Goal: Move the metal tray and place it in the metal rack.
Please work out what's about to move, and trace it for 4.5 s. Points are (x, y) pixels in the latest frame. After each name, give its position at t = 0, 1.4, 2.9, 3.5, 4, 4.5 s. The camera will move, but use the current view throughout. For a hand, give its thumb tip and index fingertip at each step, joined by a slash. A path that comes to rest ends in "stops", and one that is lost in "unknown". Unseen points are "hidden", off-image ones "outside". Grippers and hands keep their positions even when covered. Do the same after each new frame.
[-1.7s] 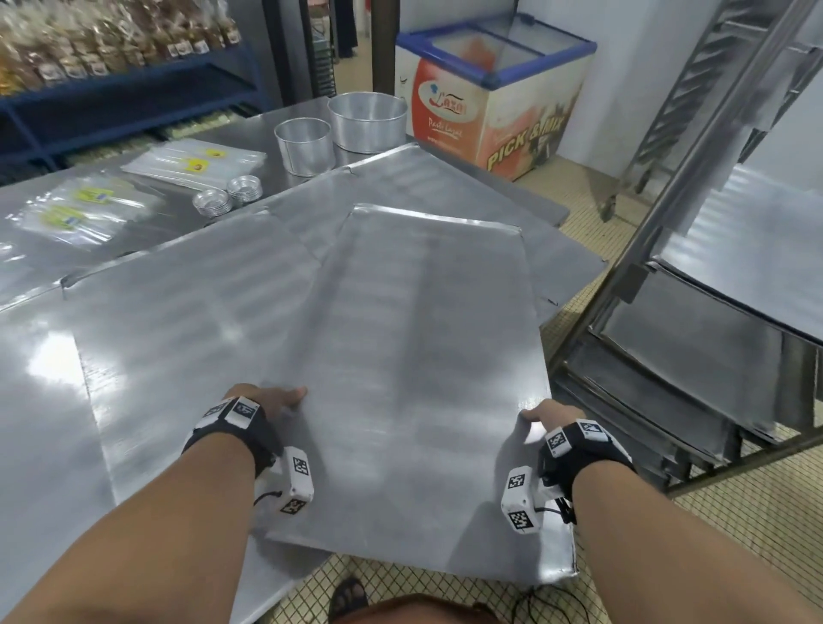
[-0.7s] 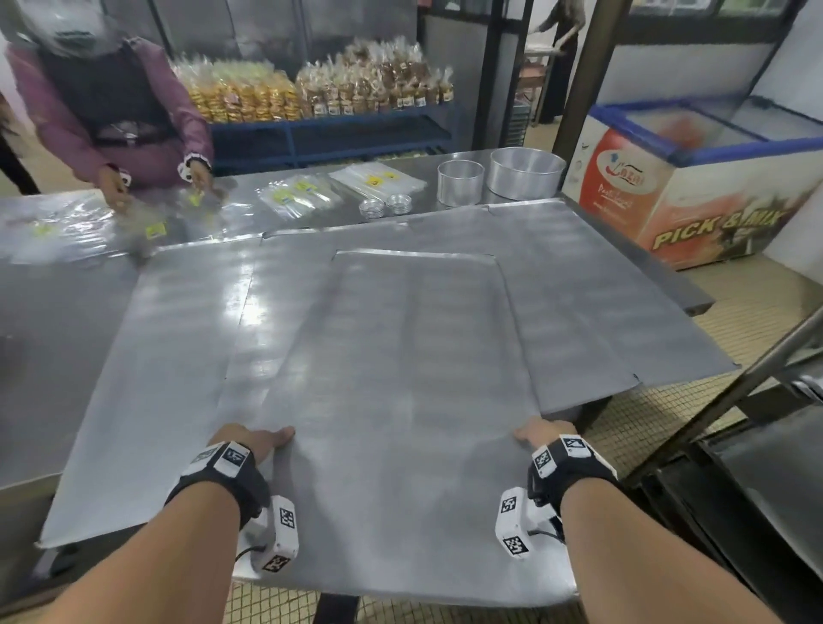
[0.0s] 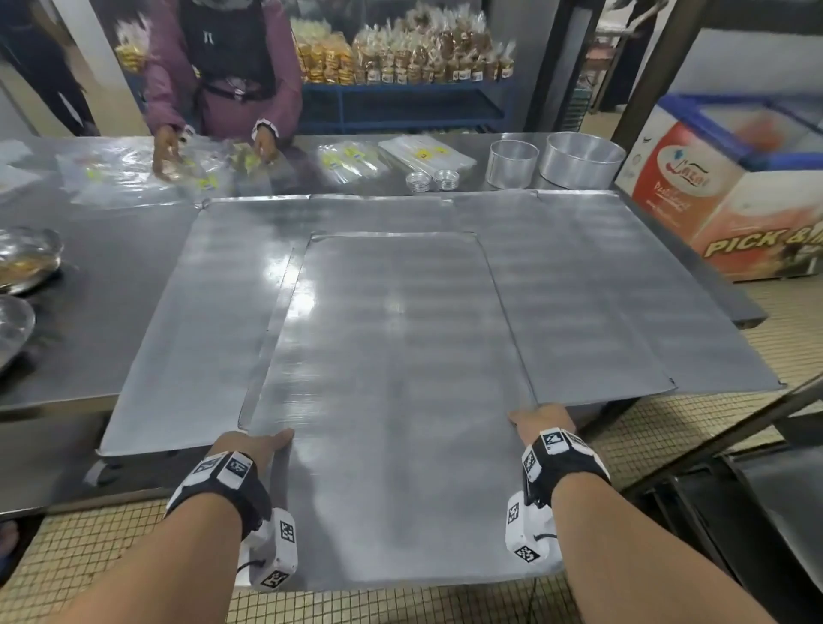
flat metal baking tray: (399, 386) (400, 387) (383, 426) (392, 428) (442, 380) (501, 351)
left hand: (293, 429)/(255, 451) (284, 454)/(265, 456) (258, 441)/(247, 449) (280, 434)/(255, 451) (334, 379)/(315, 394) (388, 302)/(370, 306)
right hand: (513, 420)/(529, 426) (528, 450)/(549, 447) (500, 454)/(532, 466) (501, 444)/(525, 453) (556, 414)/(571, 432) (637, 458)/(671, 490)

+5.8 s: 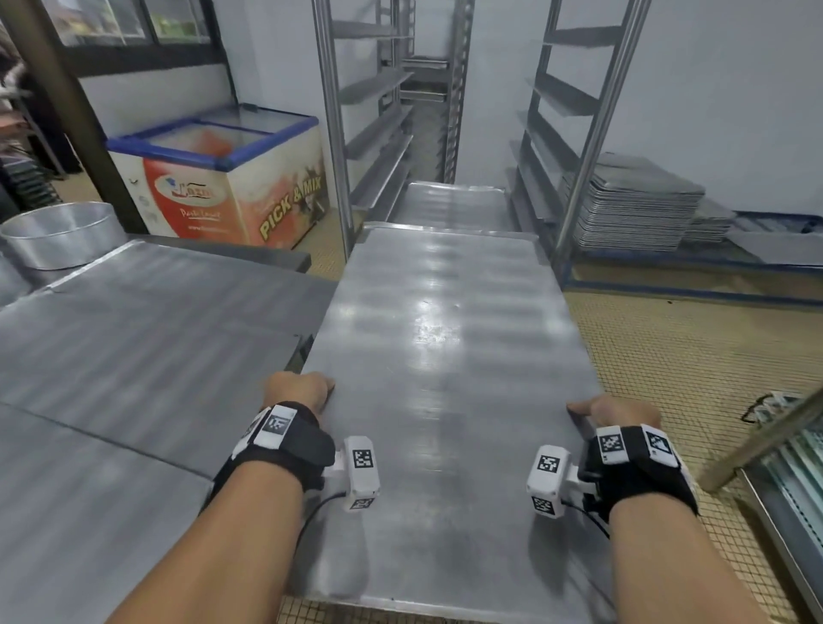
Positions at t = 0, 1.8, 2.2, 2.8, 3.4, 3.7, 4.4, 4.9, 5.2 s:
flat metal baking tray: (450, 380) (449, 235) (448, 227) (447, 217) (441, 208) (442, 207) (452, 187) (455, 178) (459, 175)
left hand: (339, 384)/(319, 384) (372, 263)/(365, 267) unknown
right hand: (565, 404)/(592, 416) (530, 268)/(539, 275) unknown

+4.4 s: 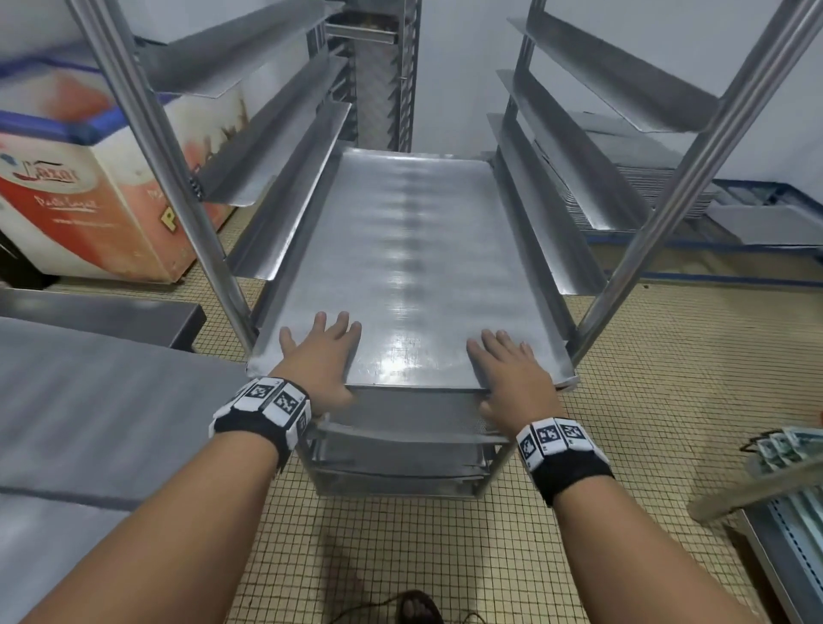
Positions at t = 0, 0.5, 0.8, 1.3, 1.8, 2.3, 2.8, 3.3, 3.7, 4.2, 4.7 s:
flat metal baking tray: (414, 257) (452, 170) (477, 159) (495, 184) hidden hidden hidden hidden hidden hidden hidden
flat metal baking tray: (39, 547) (39, 547) (39, 547) (39, 547) (39, 547) (39, 547) outside outside outside outside outside
left hand: (344, 398)/(357, 323) (354, 352)/(365, 288) (356, 343)/(366, 279) (346, 329)/(349, 294) (215, 483)/(210, 448) outside outside outside unknown
right hand: (481, 397)/(470, 338) (477, 352)/(468, 299) (476, 341)/(468, 289) (472, 342)/(468, 293) (381, 411)/(382, 361) outside outside outside outside outside/(57, 606) outside/(75, 540)

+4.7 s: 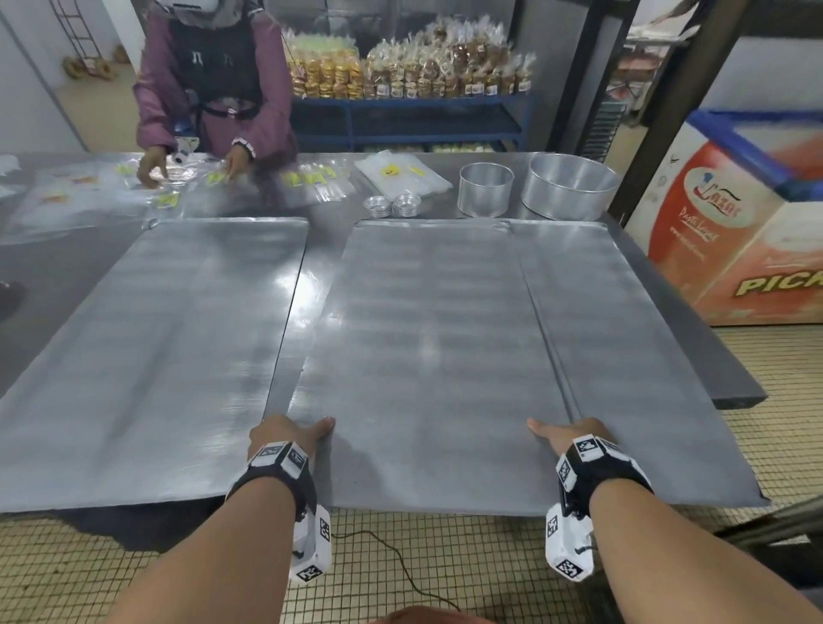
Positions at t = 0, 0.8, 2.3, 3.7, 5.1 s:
flat metal baking tray: (431, 354) (450, 343) (439, 452) (376, 439) outside
left hand: (336, 417)/(298, 448) (356, 422)/(315, 432) (334, 467)/(310, 477) (318, 359)/(299, 358) (457, 597)/(462, 546)
right hand: (528, 421)/(575, 436) (543, 417)/(580, 422) (568, 563)/(588, 572) (514, 576)/outside unknown

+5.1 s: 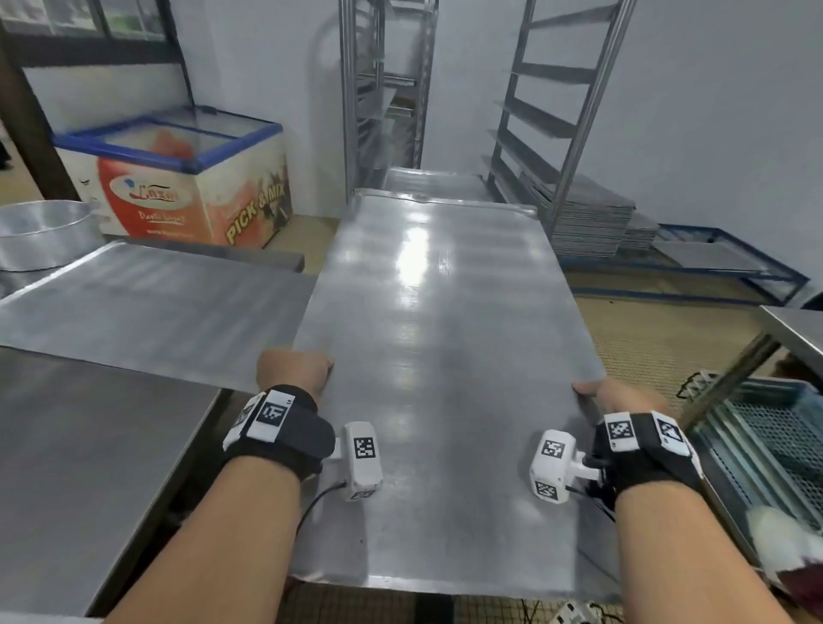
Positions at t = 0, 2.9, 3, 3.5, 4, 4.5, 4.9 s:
flat metal baking tray: (447, 354) (457, 193) (458, 191) (455, 178) (457, 179) (463, 169) (462, 162)
left hand: (337, 359)/(316, 362) (396, 197)/(373, 194) (411, 202)/(390, 204) (433, 263)/(427, 238) (416, 259)/(429, 235) (417, 234)/(431, 211) (415, 224)/(430, 198)
right hand: (572, 385)/(593, 400) (531, 212)/(536, 215) (524, 214)/(535, 220) (482, 247)/(500, 241) (501, 265)/(498, 234) (503, 251)/(493, 228) (495, 236)/(490, 216)

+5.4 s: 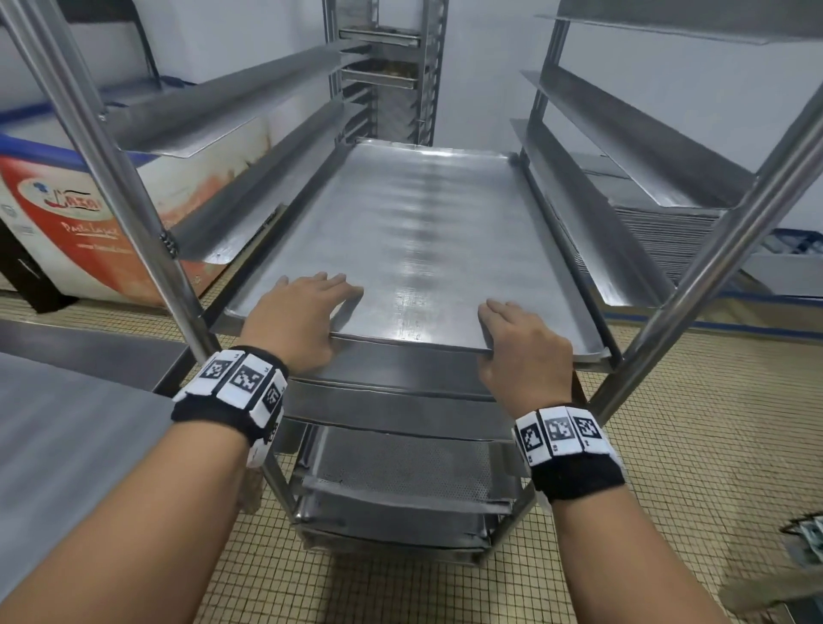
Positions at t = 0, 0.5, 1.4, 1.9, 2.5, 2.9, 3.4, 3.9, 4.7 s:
flat metal baking tray: (424, 238) (430, 232) (413, 261) (413, 261) hidden hidden hidden hidden hidden
flat metal baking tray: (58, 431) (58, 431) (58, 431) outside outside outside outside outside outside
left hand: (333, 341)/(360, 285) (327, 328)/(358, 280) (127, 542)/(92, 505) outside outside outside outside unknown
right hand: (488, 363)/(484, 319) (485, 346)/(483, 310) (280, 469)/(289, 406) (162, 505)/(169, 472) (172, 559)/(190, 497) (161, 601)/(182, 531) outside outside unknown

